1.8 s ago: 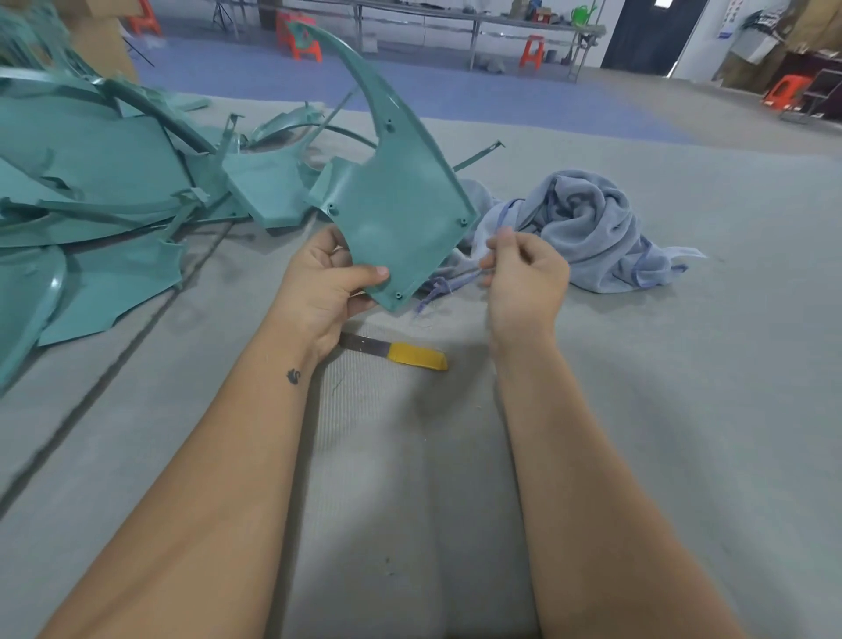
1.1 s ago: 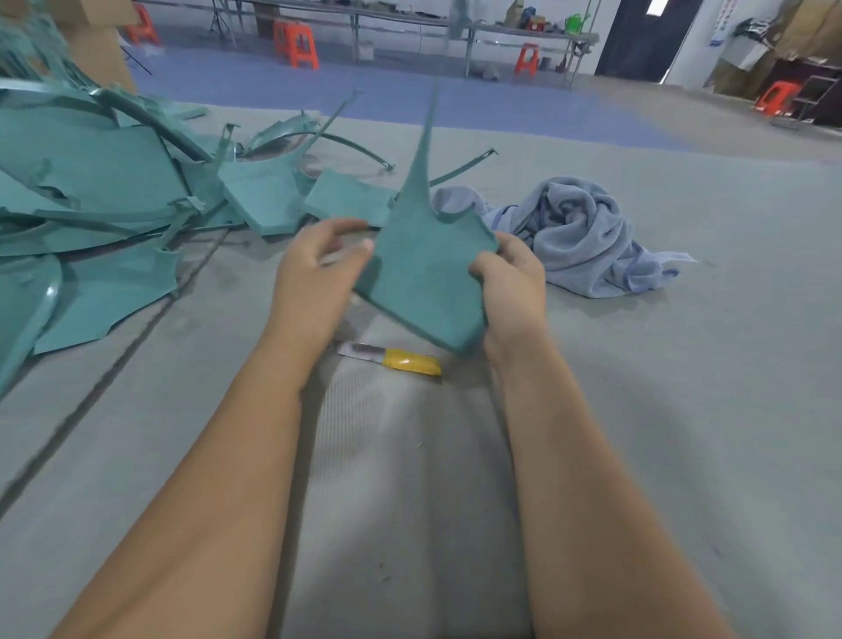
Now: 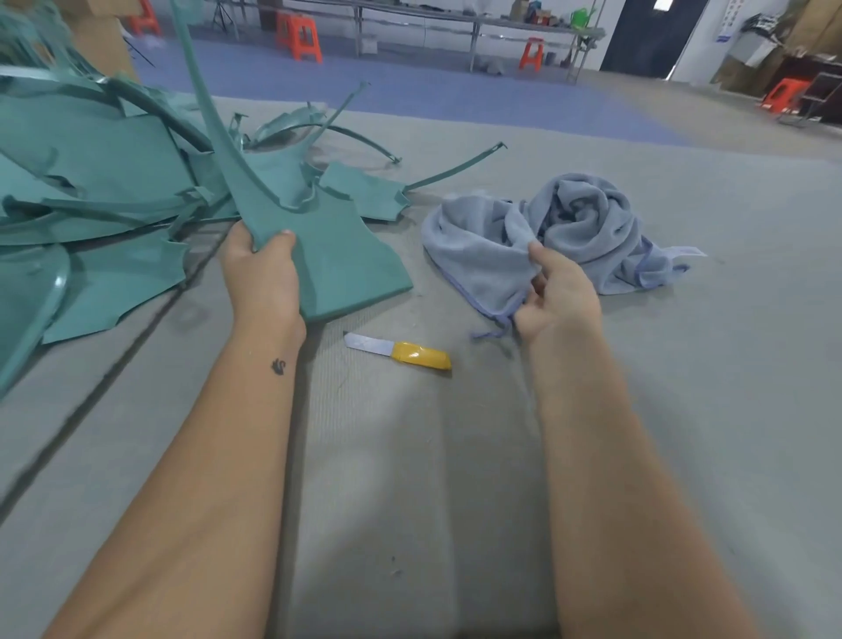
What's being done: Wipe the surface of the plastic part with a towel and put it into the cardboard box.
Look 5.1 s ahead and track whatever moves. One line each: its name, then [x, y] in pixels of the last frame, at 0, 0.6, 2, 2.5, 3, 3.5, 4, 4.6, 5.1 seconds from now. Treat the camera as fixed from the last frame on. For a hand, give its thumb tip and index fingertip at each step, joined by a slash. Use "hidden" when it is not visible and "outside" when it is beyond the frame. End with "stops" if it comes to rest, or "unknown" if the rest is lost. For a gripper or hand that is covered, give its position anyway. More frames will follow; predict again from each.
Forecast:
teal plastic part with a long curved arm: [329, 257] [308, 221] [364, 276] [369, 277] [388, 275] [389, 277] [387, 301] [381, 277] [383, 289]
blue-grey towel: [546, 241] [483, 246] [514, 248] [499, 248] [520, 248] [522, 247] [500, 236] [510, 242] [507, 242]
left hand: [288, 236]/[285, 215] [316, 217]/[369, 213] [319, 223]/[350, 219] [324, 202]/[388, 199] [317, 197]/[387, 210] [329, 203]/[387, 215] [334, 207]/[405, 218] [322, 208]/[394, 213] [355, 206]/[403, 214]
right hand: [521, 244]/[517, 244] [345, 287]/[336, 270] [430, 240]/[418, 248] [351, 242]/[431, 222] [439, 226]/[440, 234] [442, 236]/[442, 241] [372, 209]/[422, 212] [409, 239]/[411, 240] [391, 226]/[406, 231]

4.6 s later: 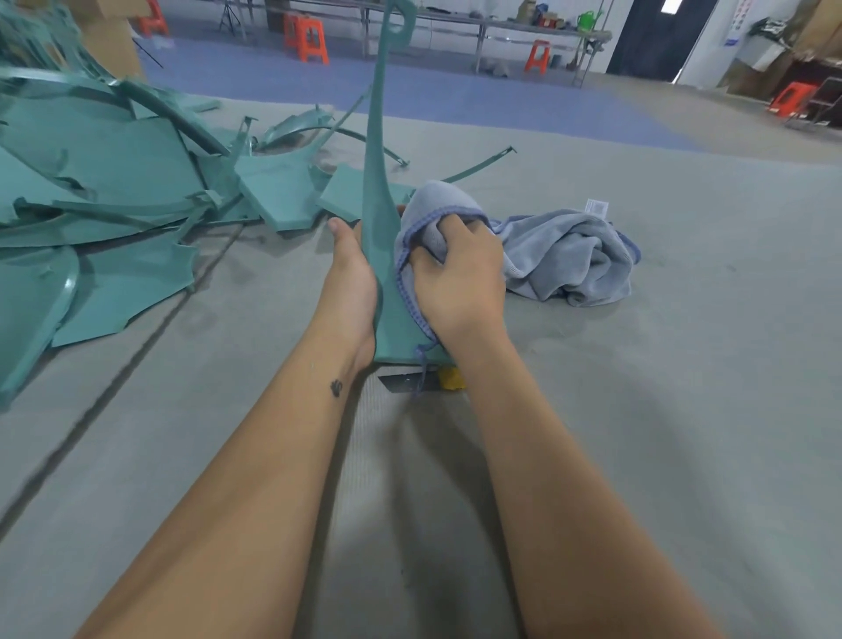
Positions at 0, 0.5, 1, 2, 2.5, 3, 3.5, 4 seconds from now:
teal plastic part with a long curved arm: [392, 283] [393, 296] [395, 290] [337, 258] [327, 261] [364, 287] [326, 257] [289, 227]
blue-grey towel: [524, 250] [520, 251] [533, 253] [514, 258] [487, 262] [530, 252] [461, 270] [476, 268]
left hand: [334, 214]/[406, 220] [367, 212]/[414, 221] [347, 211]/[384, 213] [261, 211]/[301, 210] [270, 213]/[334, 199] [304, 213]/[340, 222] unknown
right hand: [420, 246]/[422, 246] [403, 232]/[418, 238] [453, 247]/[450, 252] [408, 277]/[396, 277] [359, 279]/[359, 256] [453, 219]/[438, 220] [308, 273]/[305, 256] [345, 277]/[353, 257]

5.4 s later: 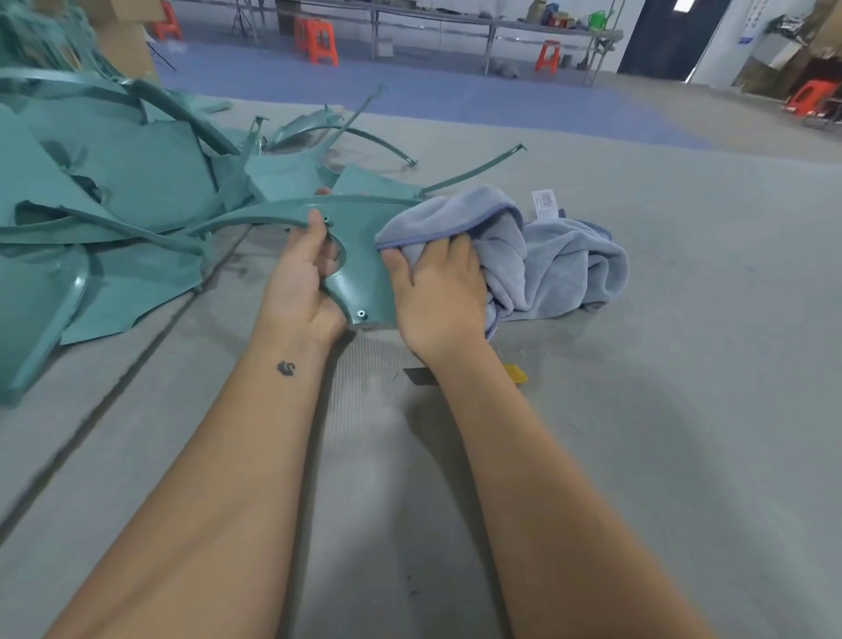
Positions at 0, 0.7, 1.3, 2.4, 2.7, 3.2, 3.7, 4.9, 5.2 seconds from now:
teal plastic part with a long curved arm: [364, 250] [397, 205] [402, 237] [413, 210] [414, 230] [404, 259] [368, 191] outside outside
blue-grey towel: [516, 257] [507, 271] [544, 266] [567, 269] [572, 263] [550, 273] [516, 277] [508, 330] hidden
left hand: [322, 212]/[337, 195] [365, 220]/[388, 226] [434, 264]/[451, 203] [414, 237]/[410, 208] [411, 260]/[416, 216] [387, 306]/[410, 260] [368, 219]/[366, 160] [823, 331]/[835, 297] outside
right hand: [392, 244]/[435, 229] [369, 259]/[359, 253] [463, 217]/[446, 222] [499, 214]/[475, 221] [518, 214]/[494, 234] [540, 220]/[526, 236] [412, 259]/[395, 251] outside outside

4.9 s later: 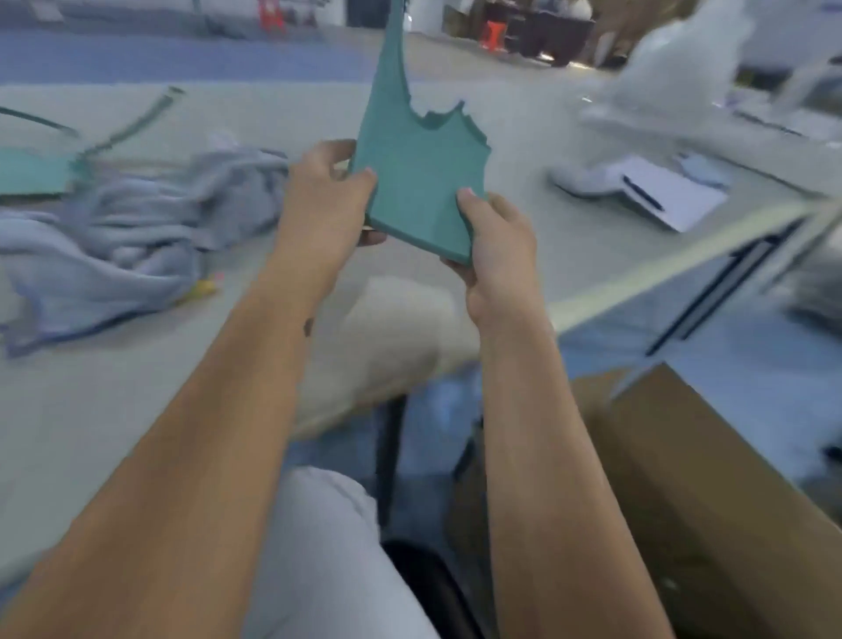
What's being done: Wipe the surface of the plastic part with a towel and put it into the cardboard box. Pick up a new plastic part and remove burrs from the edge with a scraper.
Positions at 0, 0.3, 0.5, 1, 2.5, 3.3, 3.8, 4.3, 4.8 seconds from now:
teal plastic part with a long curved arm: [421, 171] [713, 414] [688, 540] [630, 606] hidden hidden hidden hidden hidden
blue-grey towel: [138, 237] hidden hidden hidden [176, 186] [319, 168] [314, 173] stops
scraper knife with yellow handle: [197, 290] [197, 290] [197, 290] [197, 290] [197, 290] [197, 290] [163, 300] [201, 203] [260, 192]
teal plastic part with a long curved arm: [33, 174] [33, 174] [33, 174] [33, 174] [33, 174] [33, 174] [33, 174] [33, 174] outside
left hand: [364, 171]/[364, 147] [631, 393]/[616, 370] [633, 534]/[619, 507] [633, 466]/[652, 491] [32, 246]/[51, 238] [41, 235]/[51, 218] [100, 215]/[104, 204] [98, 201]/[104, 194] outside/[2, 235]
right hand: [455, 199]/[453, 206] [713, 401]/[714, 417] [693, 537]/[687, 554] [659, 451]/[644, 440] [185, 136]/[186, 138] [256, 203]/[249, 198] [166, 305]/[167, 289] [197, 214]/[204, 202] [246, 199]/[249, 168]

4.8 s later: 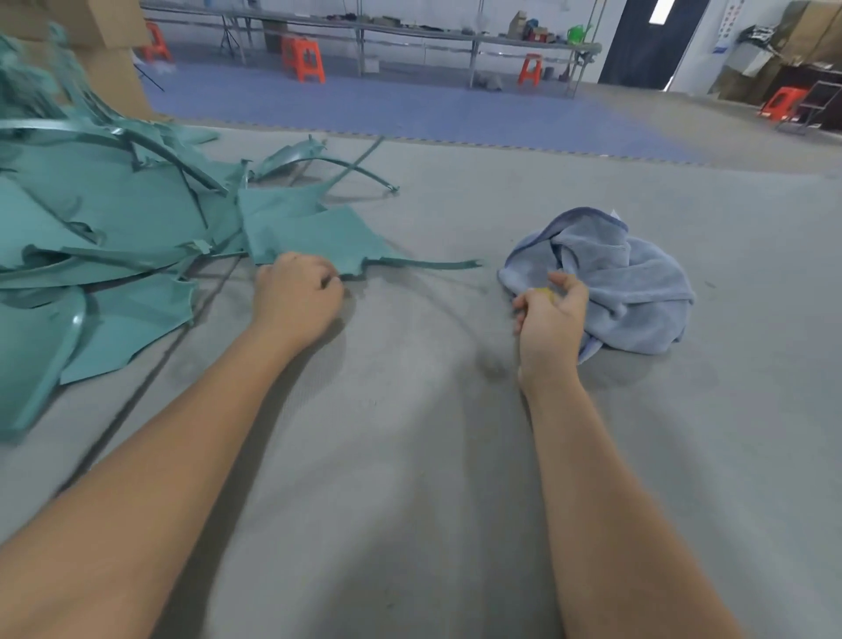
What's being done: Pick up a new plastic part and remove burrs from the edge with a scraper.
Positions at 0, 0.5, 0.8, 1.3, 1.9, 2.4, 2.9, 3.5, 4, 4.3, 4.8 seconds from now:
scraper knife with yellow handle: [542, 295] [512, 285] [509, 285] [481, 288] [419, 289] [395, 325] [393, 329] [422, 300] [417, 303] [405, 315] [433, 293]
teal plastic part with a long curved arm: [329, 241] [314, 248] [346, 226] [372, 223] [390, 212] [404, 233] [401, 236] [405, 238] [416, 239] [420, 242] [425, 239]
left hand: [330, 273]/[333, 280] [386, 258]/[358, 307] [389, 312]/[375, 310] [361, 329]/[385, 307] [345, 276]/[380, 297] [321, 266]/[381, 296] [313, 267]/[385, 299] [315, 268]/[386, 303] [357, 303]/[386, 319] [367, 309]/[369, 336] [361, 312]/[362, 342]
right hand: [529, 302]/[545, 274] [505, 294]/[497, 276] [510, 276]/[487, 284] [470, 285]/[473, 288] [422, 281]/[416, 303] [392, 312]/[396, 342] [388, 317]/[393, 346] [421, 289]/[426, 322] [417, 294]/[419, 322] [402, 301]/[410, 331] [434, 283]/[432, 319]

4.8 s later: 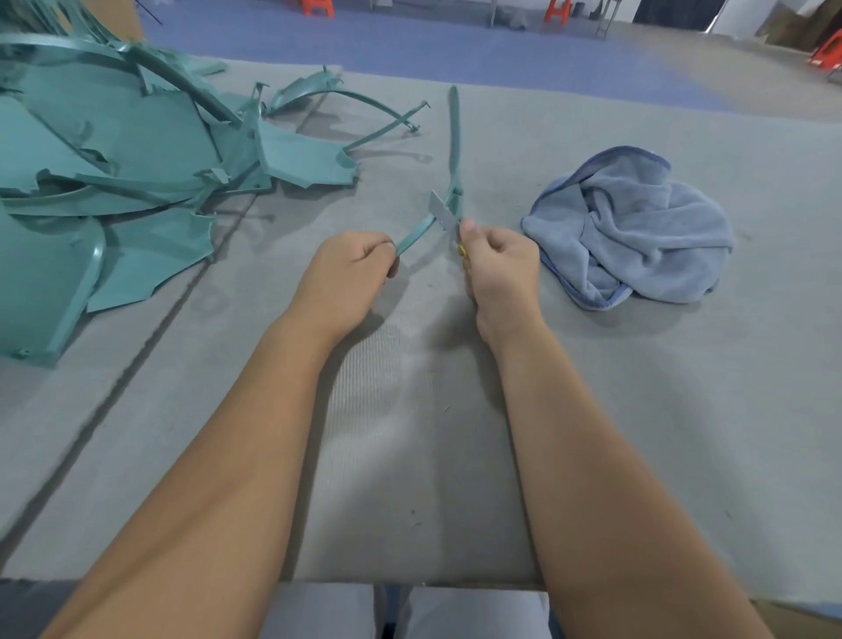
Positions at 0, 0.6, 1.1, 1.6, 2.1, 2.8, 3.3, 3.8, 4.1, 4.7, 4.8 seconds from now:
scraper knife with yellow handle: [458, 235] [502, 206] [491, 217] [506, 221] [476, 204] [447, 237] [446, 251] [455, 239] [464, 234] [515, 211] [515, 205]
teal plastic part with a long curved arm: [455, 171] [485, 199] [446, 221] [447, 212] [433, 169] [460, 180] [459, 178] [468, 181] [473, 186] [470, 194] [460, 183]
left hand: [386, 248]/[387, 279] [405, 277]/[398, 288] [418, 242]/[402, 268] [384, 254]/[385, 257] [387, 217]/[385, 252] [399, 230]/[401, 255] [393, 227]/[402, 251] [397, 227]/[400, 258] [400, 232]/[399, 263] [439, 251]/[430, 214] [420, 223]/[424, 206]
right hand: [462, 222]/[459, 257] [507, 199]/[495, 214] [499, 203]/[487, 218] [507, 204]/[496, 218] [476, 198]/[468, 209] [448, 224]/[449, 241] [442, 239]/[442, 255] [454, 227]/[452, 241] [468, 222]/[463, 232] [522, 199]/[509, 207] [521, 196]/[507, 206]

